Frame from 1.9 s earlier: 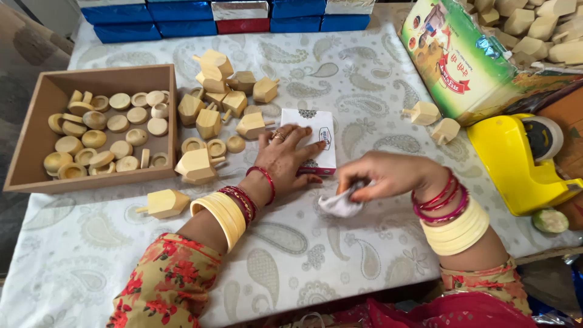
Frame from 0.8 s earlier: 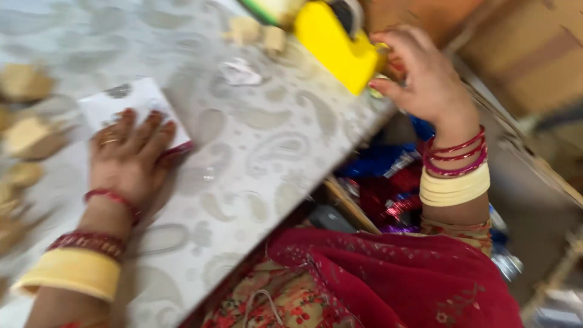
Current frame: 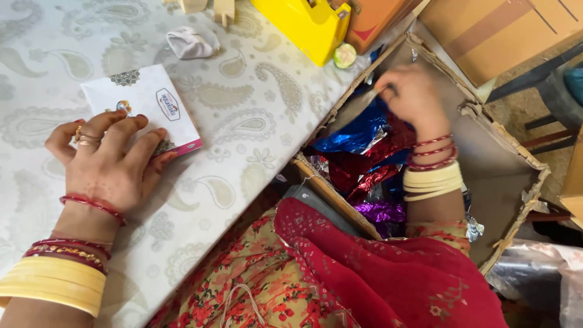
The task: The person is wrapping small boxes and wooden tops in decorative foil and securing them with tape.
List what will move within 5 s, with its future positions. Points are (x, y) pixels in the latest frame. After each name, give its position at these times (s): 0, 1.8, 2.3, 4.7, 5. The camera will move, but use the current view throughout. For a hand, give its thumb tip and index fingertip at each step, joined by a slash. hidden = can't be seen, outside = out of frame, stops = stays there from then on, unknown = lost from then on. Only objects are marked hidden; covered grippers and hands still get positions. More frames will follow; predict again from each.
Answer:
blue foil sheet: (353, 133) (115, 151) (75, 143) (334, 153) (334, 153)
red and silver foil sheet: hidden hidden hidden (366, 115) (303, 150)
right hand: (383, 90)/(381, 87) (165, 230)/(160, 236) (167, 238)/(146, 252) (377, 107)/(364, 99) (286, 124)/(282, 119)

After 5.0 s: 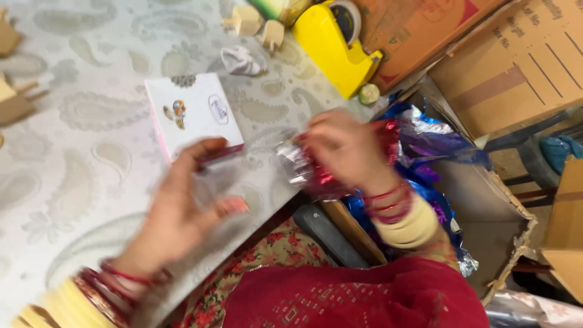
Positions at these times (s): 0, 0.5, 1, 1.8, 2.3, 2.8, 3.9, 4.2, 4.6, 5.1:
white and pink small box: (194, 117) (194, 117) (194, 117) (194, 117) (194, 117) (194, 117) (193, 132) (167, 130) (58, 84) (160, 127)
red and silver foil sheet: (328, 169) (287, 170) (245, 129) (260, 163) (171, 156) (214, 204) (264, 68) (240, 70) (201, 164) (202, 221)
left hand: (233, 198)/(210, 144) (224, 172)/(228, 162) (165, 150)/(162, 145) (199, 150)/(194, 147) (83, 124)/(101, 130) (137, 133)/(120, 115) (218, 191)/(178, 115) (186, 176)/(144, 113) (112, 153)/outside (178, 195)/(109, 128)
right hand: (315, 143)/(314, 138) (330, 156)/(343, 121) (352, 181)/(349, 172) (402, 133)/(399, 126) (213, 158)/(206, 136) (199, 162)/(178, 136) (204, 79)/(192, 57) (201, 80)/(197, 42) (193, 187)/(153, 166) (204, 74)/(168, 97)

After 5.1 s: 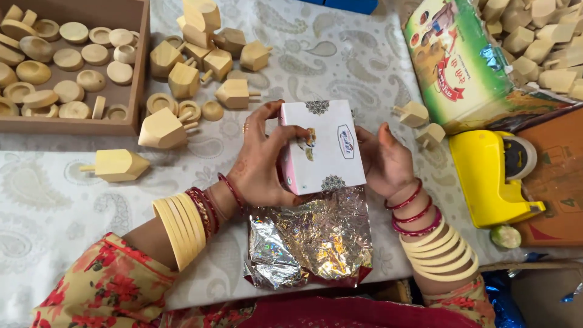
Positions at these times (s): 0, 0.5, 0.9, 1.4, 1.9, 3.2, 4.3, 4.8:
white and pink small box: (322, 146) (378, 111) (356, 128) (325, 155) (310, 162) (320, 165) (318, 169) hidden
red and silver foil sheet: (310, 228) (311, 203) (299, 193) (307, 189) (308, 191) (305, 176) (299, 153) (304, 157)
left hand: (304, 198)/(303, 129) (299, 177)/(298, 141) (265, 120)/(258, 125) (252, 114)/(253, 113) (263, 128)/(259, 105) (302, 187)/(309, 147) (293, 178)/(305, 163) (321, 207)/(354, 173)
right hand: (378, 129)/(338, 130) (405, 126)/(387, 112) (375, 143)/(378, 107) (345, 177)/(362, 150) (332, 178)/(330, 167) (325, 178)/(324, 132) (328, 182)/(328, 180) (350, 153)/(351, 148)

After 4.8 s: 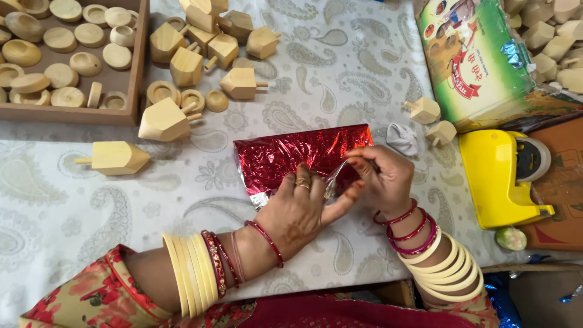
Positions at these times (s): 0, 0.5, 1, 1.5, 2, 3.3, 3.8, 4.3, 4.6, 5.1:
red and silver foil sheet: (305, 159) (310, 161) (311, 160) (305, 163) (302, 152) (321, 149) (317, 145) (321, 144) (321, 144) (309, 144)
left hand: (322, 213)/(358, 179) (297, 181)/(314, 128) (299, 167)/(302, 103) (299, 251)/(305, 206) (251, 155)/(240, 130) (299, 143)/(290, 133) (298, 138)/(287, 132) (297, 138)/(287, 131) (298, 137)/(287, 131) (299, 143)/(293, 131)
right hand: (353, 156)/(355, 151) (340, 241)/(347, 221) (318, 193)/(313, 169) (321, 192)/(317, 169) (318, 189)/(316, 162) (361, 158)/(366, 142) (355, 189)/(364, 171) (362, 165)/(373, 160) (387, 131)/(392, 132) (330, 178)/(337, 149)

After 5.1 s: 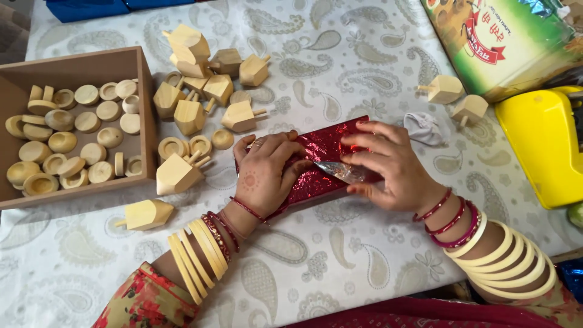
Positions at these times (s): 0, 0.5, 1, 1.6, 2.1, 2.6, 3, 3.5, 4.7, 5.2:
red and silver foil sheet: (317, 162) (318, 163) (322, 170) (321, 180) (307, 182) (315, 182) stops
left hand: (307, 164)/(299, 153) (304, 166)/(307, 159) (306, 166)/(307, 161) (310, 169)/(306, 152) (264, 177)/(262, 162) (280, 157)/(281, 146) (311, 177)/(303, 146) (310, 176)/(302, 163) (298, 174)/(306, 165) (295, 169)/(306, 154)
right hand: (346, 191)/(347, 160) (343, 195)/(342, 175) (355, 149)/(360, 145) (340, 169)/(344, 145) (340, 172)/(348, 151) (340, 171)/(350, 150) (334, 172)/(345, 143) (335, 177)/(343, 167) (344, 160)/(349, 153) (349, 150)/(348, 145)

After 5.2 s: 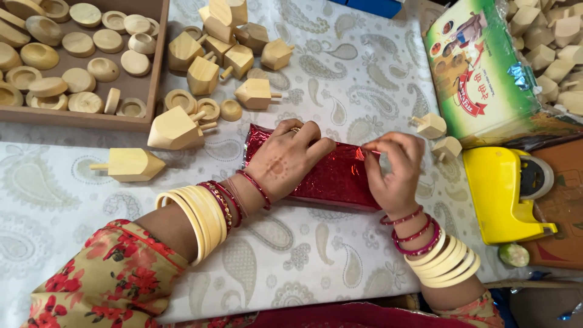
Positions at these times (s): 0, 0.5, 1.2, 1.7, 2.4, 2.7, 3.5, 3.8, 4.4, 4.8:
red and silver foil sheet: (326, 173) (320, 171) (308, 161) (316, 173) (308, 169) (307, 166) (303, 164) (306, 162) stops
left hand: (314, 156)/(330, 145) (307, 152)/(316, 143) (330, 201)/(327, 182) (330, 200)/(320, 177) (329, 191)/(322, 175) (327, 188)/(321, 171) (322, 187)/(316, 166) (325, 184)/(319, 163) (326, 184)/(320, 163) (330, 188)/(323, 168)
right hand: (366, 153)/(368, 148) (329, 200)/(333, 167) (341, 194)/(335, 164) (360, 164)/(361, 151) (567, 244)/(571, 241) (542, 215)/(545, 214) (540, 218)/(536, 214) (553, 228)/(552, 225) (517, 232)/(531, 234) (511, 248)/(526, 244)

